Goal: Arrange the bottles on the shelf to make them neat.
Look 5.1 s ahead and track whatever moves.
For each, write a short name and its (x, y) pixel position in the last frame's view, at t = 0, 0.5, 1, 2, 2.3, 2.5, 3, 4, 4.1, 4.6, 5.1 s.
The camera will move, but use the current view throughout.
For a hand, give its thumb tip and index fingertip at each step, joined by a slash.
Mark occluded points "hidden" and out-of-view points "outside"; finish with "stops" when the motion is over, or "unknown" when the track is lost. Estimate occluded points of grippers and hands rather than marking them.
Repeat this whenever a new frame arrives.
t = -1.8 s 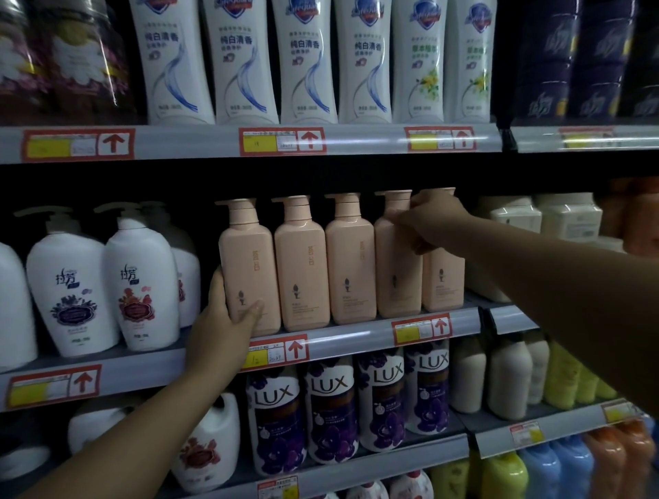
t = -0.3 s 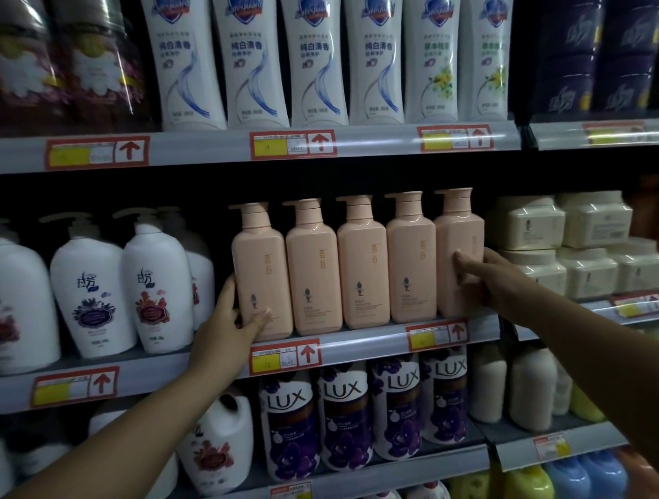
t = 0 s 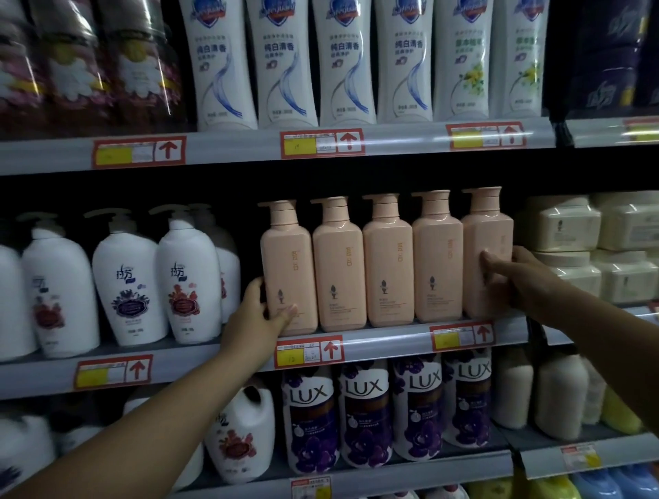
white pump bottle with red flower label: (188, 283) (188, 283) (188, 283) (184, 277) (182, 276) (182, 277) (182, 278) (152, 278) stops
white pump bottle with purple flower label: (131, 286) (131, 286) (131, 286) (131, 286) (131, 286) (131, 286) (131, 286) (117, 288) (120, 290) (113, 293) (108, 287)
left hand: (296, 305)/(269, 278) (289, 310)/(261, 279) (185, 316)/(168, 302) (202, 321)/(141, 287) (205, 316)/(148, 288) (208, 316)/(155, 296) (210, 319)/(166, 303) (102, 331)/(78, 319) (105, 336)/(83, 321) (117, 341)/(90, 326) (64, 337)/(39, 324)
right hand: (478, 252)/(485, 249) (472, 244)/(497, 222) (171, 280)/(198, 243) (220, 250)/(221, 259) (232, 288)/(236, 267) (222, 297)/(230, 276) (228, 284)/(213, 286) (100, 234)/(94, 244) (99, 235)/(97, 244) (98, 236)/(85, 245) (52, 231)/(60, 225)

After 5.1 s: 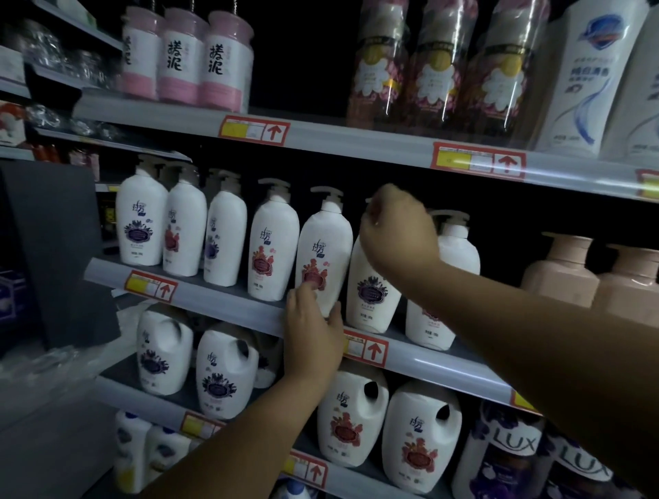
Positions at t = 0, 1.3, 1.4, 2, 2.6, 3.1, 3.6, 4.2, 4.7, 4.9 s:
left hand: (337, 303)/(319, 284) (325, 296)/(298, 262) (326, 289)/(301, 262) (278, 263)/(255, 240) (289, 283)/(248, 233) (288, 283)/(237, 229) (276, 269)/(247, 230) (227, 217)/(216, 201) (214, 238)/(202, 214) (212, 247)/(198, 223)
right hand: (374, 213)/(376, 208) (326, 222)/(331, 228) (317, 225)/(330, 227) (333, 223)/(346, 212) (281, 228)/(288, 228) (278, 245)/(282, 227) (268, 238)/(290, 208) (242, 209)/(241, 211) (217, 195)/(223, 200) (213, 193)/(219, 198)

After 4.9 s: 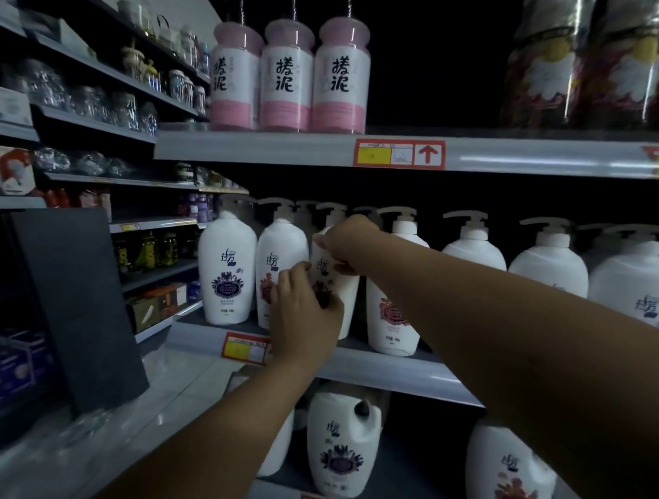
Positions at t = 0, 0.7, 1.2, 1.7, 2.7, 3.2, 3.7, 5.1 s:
white pump bottle with red flower label: (396, 297) (396, 297) (398, 294) (399, 293) (401, 293) (402, 292) (407, 296) (373, 301)
left hand: (332, 296)/(310, 267) (359, 305)/(308, 263) (359, 320)/(305, 268) (360, 322)/(304, 275) (360, 323)/(303, 277) (399, 296)/(367, 260) (433, 262)/(402, 243) (288, 299)/(260, 286)
right hand: (323, 231)/(328, 236) (330, 241)/(343, 244) (402, 222)/(416, 223) (388, 220)/(404, 226) (399, 201)/(403, 221) (399, 207)/(395, 213) (399, 215)/(394, 214) (274, 234)/(283, 236)

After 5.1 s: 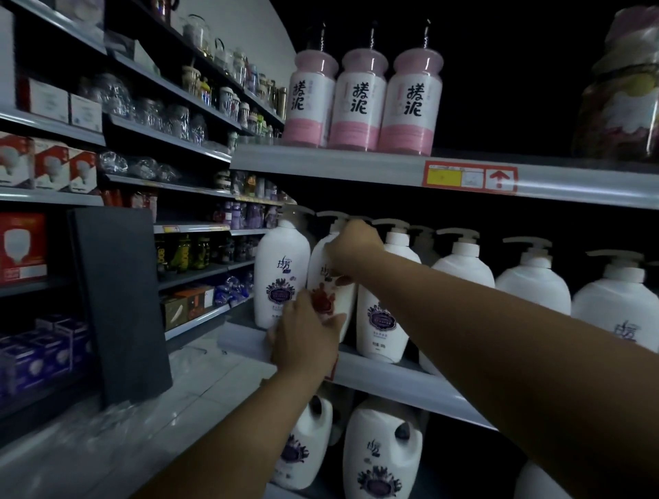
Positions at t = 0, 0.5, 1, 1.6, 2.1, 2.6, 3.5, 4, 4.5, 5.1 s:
left hand: (340, 310)/(311, 295) (347, 320)/(298, 278) (348, 321)/(293, 274) (346, 324)/(293, 277) (281, 282)/(238, 264) (299, 306)/(271, 269) (289, 302)/(263, 267) (346, 251)/(326, 245) (351, 259)/(323, 238) (292, 238)/(254, 218)
right hand: (331, 246)/(337, 248) (331, 231)/(333, 234) (335, 238)/(341, 253) (367, 251)/(373, 255) (368, 253)/(372, 259) (356, 228)/(354, 232) (336, 218)/(335, 219) (332, 232)/(338, 225) (334, 209)/(336, 212) (330, 219)/(334, 224)

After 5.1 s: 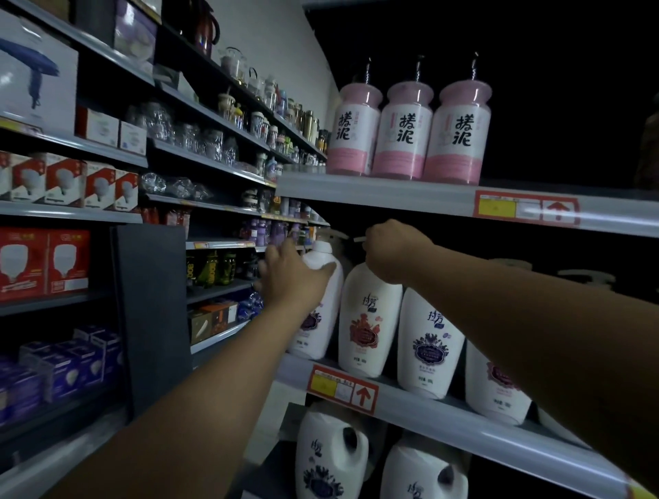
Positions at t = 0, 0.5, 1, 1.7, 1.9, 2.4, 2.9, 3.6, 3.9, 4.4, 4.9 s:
left hand: (331, 264)/(294, 242) (341, 282)/(312, 258) (339, 285)/(312, 258) (331, 288)/(315, 263) (331, 288)/(314, 262) (328, 288)/(311, 261) (338, 326)/(303, 263) (323, 330)/(299, 276) (327, 271)/(303, 250) (399, 264)/(365, 232) (388, 260)/(366, 246)
right hand: (371, 246)/(374, 251) (335, 237)/(325, 234) (330, 228)/(329, 232) (308, 227)/(317, 226) (322, 230)/(309, 201) (332, 253)/(345, 242) (352, 276)/(364, 245) (355, 274)/(365, 245) (373, 255)/(376, 246) (474, 329)/(454, 322) (470, 389)/(459, 354)

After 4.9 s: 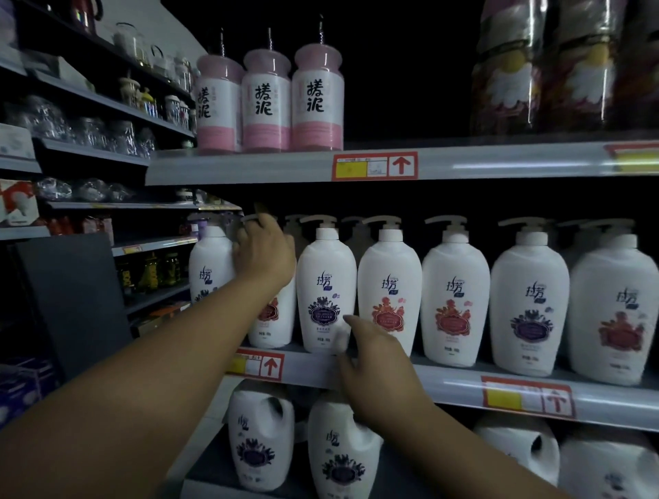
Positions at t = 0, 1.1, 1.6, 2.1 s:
left hand: (280, 235)/(260, 224) (424, 258)/(381, 232) (422, 265)/(407, 237) (421, 264)/(408, 235)
right hand: (346, 341)/(340, 311) (459, 272)/(480, 248) (451, 236)/(457, 246) (452, 239)/(455, 245)

